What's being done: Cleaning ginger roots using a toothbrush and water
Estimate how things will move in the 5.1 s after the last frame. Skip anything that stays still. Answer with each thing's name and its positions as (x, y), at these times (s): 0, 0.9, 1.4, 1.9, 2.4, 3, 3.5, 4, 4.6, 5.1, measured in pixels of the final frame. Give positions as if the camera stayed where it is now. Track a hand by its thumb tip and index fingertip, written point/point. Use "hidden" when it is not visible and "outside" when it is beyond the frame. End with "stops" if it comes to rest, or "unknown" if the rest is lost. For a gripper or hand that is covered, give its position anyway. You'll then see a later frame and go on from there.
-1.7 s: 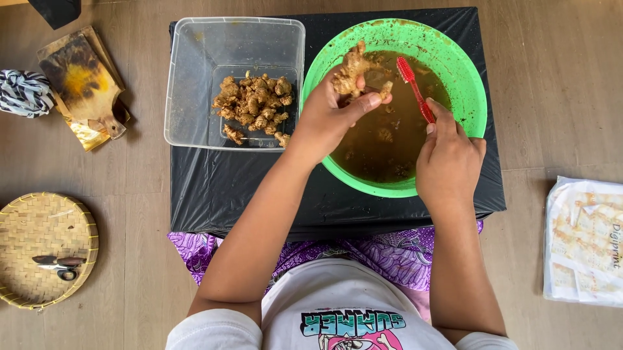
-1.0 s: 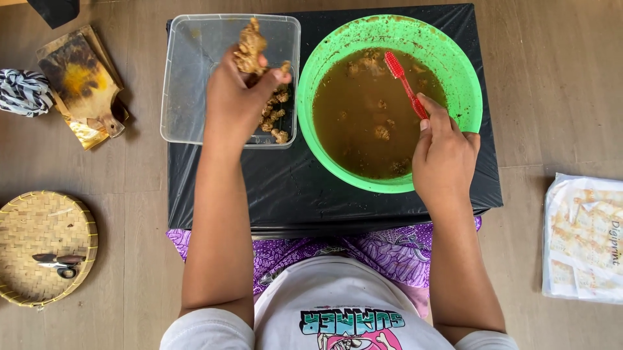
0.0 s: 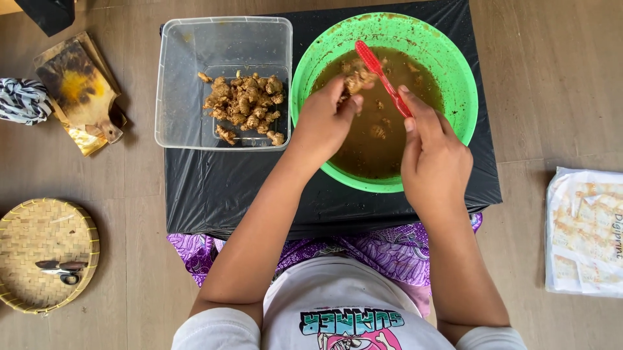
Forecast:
red toothbrush: (384, 80) (403, 69) (416, 75) (378, 83) (391, 87) (410, 69) (390, 88) (399, 94) (398, 105) (398, 85)
knobby ginger root: (358, 79) (366, 84) (378, 73) (375, 55) (356, 38) (373, 58) (370, 57) (365, 65) (367, 93) (353, 62)
left hand: (359, 96)/(363, 86) (358, 103)/(359, 96) (367, 95)/(369, 71) (355, 81)/(361, 62) (352, 72)/(348, 45) (358, 87)/(355, 69) (359, 88)/(354, 70) (356, 86)/(349, 72) (345, 96)/(352, 91) (337, 72)/(331, 57)
right hand: (412, 119)/(401, 89) (424, 109)/(419, 82) (444, 119)/(436, 92) (411, 115)/(403, 91) (421, 125)/(410, 102) (431, 114)/(429, 85) (420, 121)/(411, 101) (431, 132)/(424, 110) (423, 127)/(416, 114) (422, 121)/(420, 93)

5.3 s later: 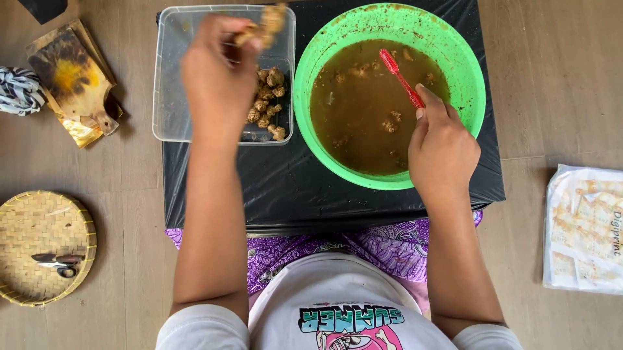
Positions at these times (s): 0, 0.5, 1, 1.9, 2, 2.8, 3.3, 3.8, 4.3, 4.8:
red toothbrush: (402, 80) (400, 77) (410, 71) (379, 77) (378, 82) (396, 73) (377, 87) (379, 72) (389, 72) (383, 81)
knobby ginger root: (263, 29) (234, 66) (229, 71) hidden hidden hidden hidden hidden hidden hidden
knobby ginger root: hidden hidden hidden (363, 68) (358, 65) (366, 69) (369, 68) (375, 73) stops
left hand: (252, 43)/(243, 25) (228, 81)/(217, 72) (345, 93)/(348, 71) (363, 84)/(360, 61) (356, 82)/(353, 62) (360, 89)/(362, 64) (362, 87)/(360, 82) (364, 94)/(365, 72) (373, 90)/(365, 85) (376, 85)/(373, 80)
right hand: (428, 119)/(424, 89) (426, 118)/(422, 89) (432, 113)/(437, 80) (405, 123)/(401, 87) (410, 133)/(402, 94) (422, 123)/(413, 89) (400, 133)/(392, 101) (403, 118)/(393, 85) (412, 114)/(404, 80) (408, 121)/(398, 90)

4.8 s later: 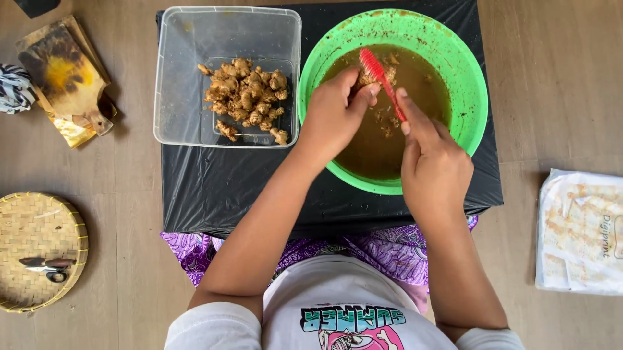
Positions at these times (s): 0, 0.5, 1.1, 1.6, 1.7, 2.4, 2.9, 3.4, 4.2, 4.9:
red toothbrush: (385, 84) (417, 71) (405, 87) (402, 79) (402, 69) (395, 75) (402, 93) (393, 106) (413, 72) (409, 73)
knobby ginger root: (373, 77) (371, 63) (364, 73) (364, 73) (363, 72) (366, 74) (368, 82) (368, 109) (378, 75) (377, 68)
left hand: (378, 87)/(374, 82) (359, 67)/(368, 67) (365, 81)/(365, 61) (366, 83)/(367, 61) (366, 84)/(366, 59) (358, 73)/(369, 56) (360, 95)/(362, 75) (358, 111)/(357, 103) (372, 86)/(376, 71) (365, 72)/(374, 60)
right hand: (409, 123)/(400, 93) (436, 119)/(433, 83) (422, 140)/(420, 100) (422, 138)/(416, 91) (423, 129)/(417, 80) (421, 135)/(413, 84) (424, 129)/(417, 104) (415, 126)/(404, 109) (439, 120)/(431, 83) (440, 121)/(429, 82)

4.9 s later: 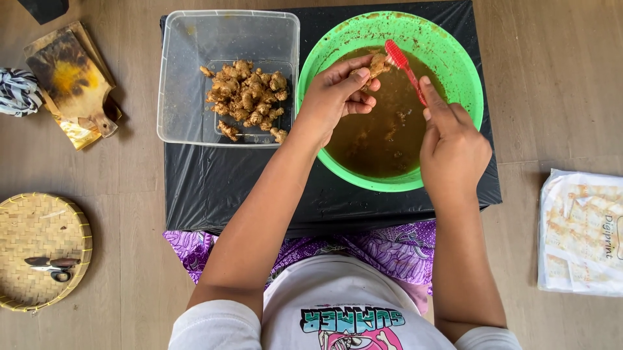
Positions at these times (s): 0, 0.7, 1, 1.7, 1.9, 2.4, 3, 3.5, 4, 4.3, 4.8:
red toothbrush: (409, 73) (390, 80) (392, 76) (398, 95) (411, 77) (407, 65) (396, 75) (397, 69) (402, 65) (401, 67) (405, 55)
left hand: (365, 72)/(373, 60) (352, 65)/(370, 70) (360, 60)/(376, 72) (363, 94)/(361, 85) (359, 73)/(371, 70) (354, 66)/(369, 56) (358, 67)/(368, 54) (355, 68)/(368, 57) (352, 58)/(369, 53) (354, 57)/(369, 49) (355, 59)/(371, 47)
right hand: (440, 120)/(429, 81) (423, 124)/(409, 86) (417, 123)/(407, 87) (425, 123)/(412, 104) (441, 124)/(429, 88) (431, 122)/(424, 75) (417, 132)/(414, 87) (422, 124)/(415, 79) (421, 118)/(420, 75) (423, 123)/(419, 75) (431, 112)/(426, 65)

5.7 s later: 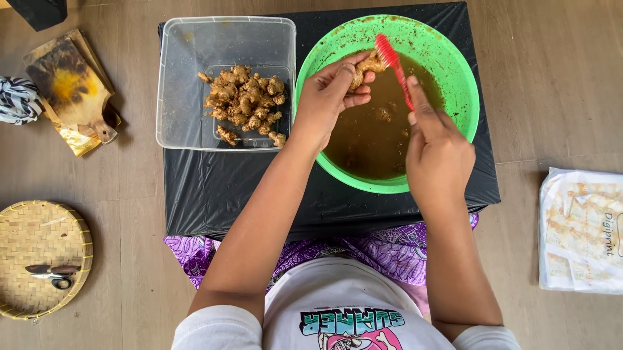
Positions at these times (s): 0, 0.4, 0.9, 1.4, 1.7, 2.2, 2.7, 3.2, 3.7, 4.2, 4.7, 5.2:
red toothbrush: (398, 72) (398, 74) (400, 62) (403, 79) (393, 67) (410, 55) (399, 68) (407, 77) (390, 95) (381, 89) (399, 78) (391, 72)
knobby ginger root: (367, 67) (371, 65) (377, 64) (362, 61) (364, 69) (366, 67) (357, 58) (372, 119) (355, 71) (364, 59) (362, 67) (366, 68)
left hand: (351, 67)/(366, 55) (364, 76)/(371, 55) (367, 78)/(373, 56) (349, 60)/(357, 62) (351, 62)/(354, 74) (353, 61)/(362, 70) (343, 60)/(361, 65) (354, 121)/(354, 117) (363, 80)/(351, 43) (364, 86)/(362, 48) (362, 85)/(358, 56) (365, 88)/(365, 56)
right hand: (424, 126)/(415, 83) (426, 135)/(414, 85) (426, 118)/(420, 72) (423, 125)/(419, 91) (425, 118)/(414, 76) (434, 109)/(428, 65) (422, 116)/(416, 79) (428, 115)/(421, 85) (421, 137)/(410, 106) (418, 139)/(403, 98) (425, 135)/(413, 92) (408, 121)/(409, 83)

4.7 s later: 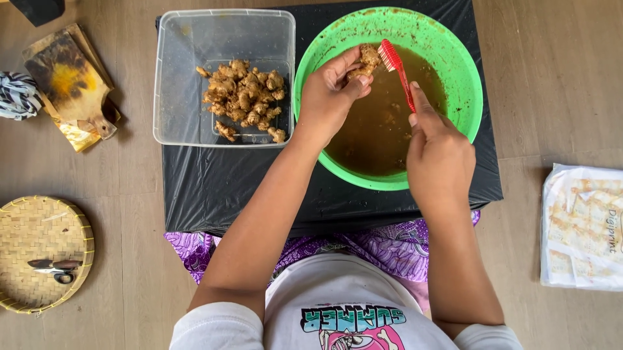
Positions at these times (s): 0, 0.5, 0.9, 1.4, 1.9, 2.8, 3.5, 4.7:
red toothbrush: (401, 74) (393, 68) (394, 70) (405, 82) (401, 93) (402, 68) (402, 69) (385, 70)
knobby ginger root: (364, 63) (368, 64) (364, 60) (360, 56) (369, 97) (371, 73) (367, 58) (358, 71)
left hand: (364, 82)/(359, 52) (366, 84)/(366, 52) (359, 73)/(361, 49) (354, 68)/(353, 44) (363, 107)/(365, 90) (370, 87)/(363, 68) (369, 75)/(356, 67) (349, 49)/(372, 77)
right hand: (427, 132)/(415, 88) (411, 118)/(412, 79) (417, 124)/(413, 84) (431, 129)/(425, 93) (423, 123)/(414, 102) (432, 124)/(421, 80) (416, 131)/(420, 81) (404, 125)/(402, 82)

